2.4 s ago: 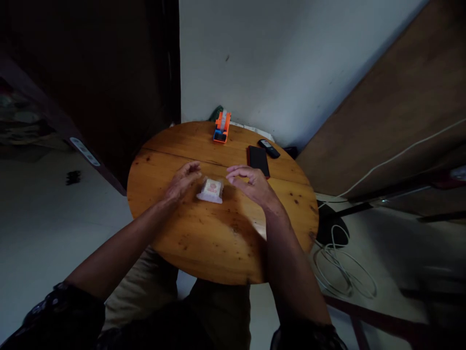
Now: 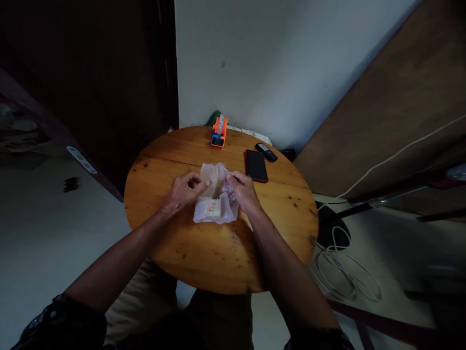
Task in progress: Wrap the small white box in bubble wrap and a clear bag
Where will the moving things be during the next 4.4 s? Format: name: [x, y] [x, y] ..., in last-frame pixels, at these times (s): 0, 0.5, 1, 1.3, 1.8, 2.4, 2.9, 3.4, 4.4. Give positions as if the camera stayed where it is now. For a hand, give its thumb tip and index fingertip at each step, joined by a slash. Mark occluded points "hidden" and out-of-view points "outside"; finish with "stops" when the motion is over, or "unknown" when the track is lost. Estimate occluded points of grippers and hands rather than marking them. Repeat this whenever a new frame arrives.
small white box with red logo: [212, 208] [209, 207] [213, 198] [214, 199] [214, 200] [212, 194] [255, 191] [271, 204] [271, 204]
bubble wrap sheet: [216, 195] [213, 193] [212, 184] [213, 187] [214, 203] [213, 198] [213, 198] [208, 195] [209, 196]
left hand: [206, 182]/[199, 183] [208, 192]/[201, 183] [185, 173]/[181, 161] [202, 190]/[201, 175] [200, 211]/[200, 210] [205, 221]/[210, 186] [204, 222]/[205, 187] [206, 222]/[208, 189] [215, 227]/[216, 197]
right hand: [224, 174]/[225, 181] [223, 171]/[226, 182] [240, 175]/[240, 171] [230, 171]/[223, 175] [221, 199]/[221, 191] [215, 203]/[211, 189] [253, 199]/[250, 187] [224, 199]/[217, 186] [230, 195]/[224, 191]

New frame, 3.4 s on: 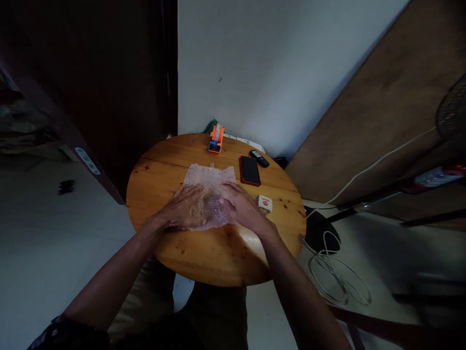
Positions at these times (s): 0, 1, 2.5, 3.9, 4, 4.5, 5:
small white box with red logo: [264, 204] [264, 204] [188, 197] [211, 194] stops
left hand: [205, 221]/[207, 190] [214, 226]/[215, 199] [216, 232]/[219, 207] [199, 209]/[206, 188] [199, 209]/[205, 189] [189, 215]/[200, 197] [190, 220]/[195, 223]
right hand: [223, 199]/[216, 187] [228, 196]/[222, 193] [184, 193]/[189, 190] [213, 203]/[211, 189] stops

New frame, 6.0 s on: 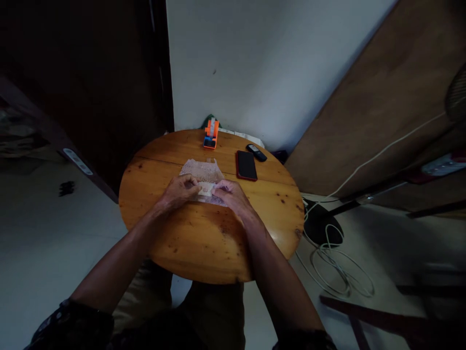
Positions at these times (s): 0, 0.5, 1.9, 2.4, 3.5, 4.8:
small white box with red logo: [206, 191] [205, 195] [204, 198] [198, 199] [198, 199] [208, 196]
bubble wrap sheet: [204, 183] [203, 187] [198, 186] [196, 185] [200, 186] [214, 186]
left hand: [201, 188]/[197, 189] [198, 188]/[195, 190] [190, 189]/[189, 180] [183, 194]/[177, 185] [186, 191]/[186, 188] [205, 197]/[208, 194]
right hand: [212, 191]/[213, 192] [212, 189]/[215, 193] [203, 197]/[199, 191] [204, 198]/[194, 192] [199, 198]/[196, 195] [223, 194]/[231, 181]

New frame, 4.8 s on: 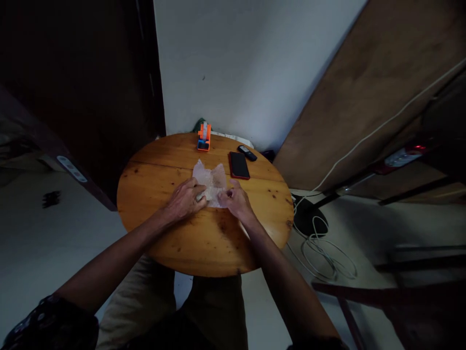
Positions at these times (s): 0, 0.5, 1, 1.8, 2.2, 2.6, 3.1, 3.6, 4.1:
left hand: [203, 197]/[206, 194] [205, 197]/[208, 194] [204, 194]/[206, 179] [203, 198]/[205, 173] [202, 198]/[212, 179] [202, 199]/[214, 188] [201, 197]/[213, 190] stops
right hand: [220, 194]/[226, 181] [208, 186]/[210, 175] [208, 198]/[204, 177] [213, 167]/[210, 156] [208, 170]/[204, 164] [213, 169]/[216, 168] [207, 172]/[207, 169] [206, 167]/[209, 166] [205, 165]/[208, 165]

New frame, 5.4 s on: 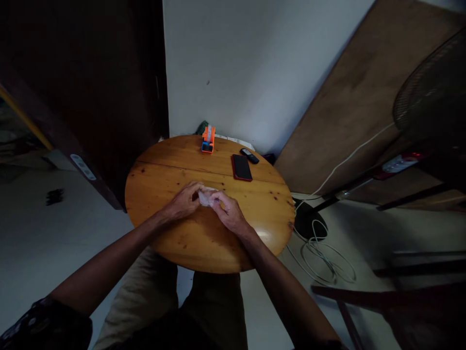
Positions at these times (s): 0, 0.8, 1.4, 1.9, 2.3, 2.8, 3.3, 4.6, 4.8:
left hand: [199, 201]/[206, 195] [208, 190]/[208, 191] [207, 188]/[207, 182] [210, 191]/[211, 184] [209, 193]/[210, 187] [209, 190]/[209, 190] [209, 188]/[210, 187] [206, 188]/[205, 183] [202, 184]/[200, 178]
right hand: [212, 203]/[210, 203] [209, 198]/[209, 186] [209, 188]/[210, 172] [210, 190]/[211, 173] [213, 179]/[212, 173] [212, 182]/[211, 174] [212, 188]/[205, 181] [226, 183]/[221, 179] [226, 182]/[222, 179]

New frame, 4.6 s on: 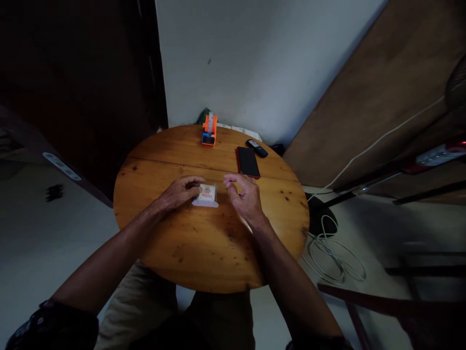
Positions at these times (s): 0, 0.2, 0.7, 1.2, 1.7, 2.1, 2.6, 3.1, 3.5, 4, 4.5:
small white box with red logo: [207, 193] [207, 193] [207, 193] [207, 195] [213, 201] [210, 195] [210, 204] [208, 209] [208, 204] [210, 202] [210, 198]
bubble wrap sheet: [206, 196] [206, 196] [206, 196] [207, 197] [214, 198] [211, 190] [214, 192] [210, 197] [215, 189] [215, 189] [212, 187]
left hand: [204, 190]/[204, 183] [199, 184]/[198, 177] [198, 185]/[198, 175] [204, 193]/[207, 180] [212, 208]/[210, 171] [211, 199]/[204, 167] [213, 203]/[211, 169] [203, 194]/[210, 179] [199, 181]/[200, 172] [198, 189]/[199, 179] [183, 179]/[186, 170]
right hand: [228, 183]/[222, 179] [227, 183]/[223, 179] [213, 195]/[210, 187] [213, 185]/[210, 188] [231, 170]/[228, 174] [221, 182]/[222, 172] [228, 173]/[228, 177] [216, 186]/[219, 186] [231, 177]/[230, 183] [232, 178]/[230, 180] [238, 182]/[238, 172]

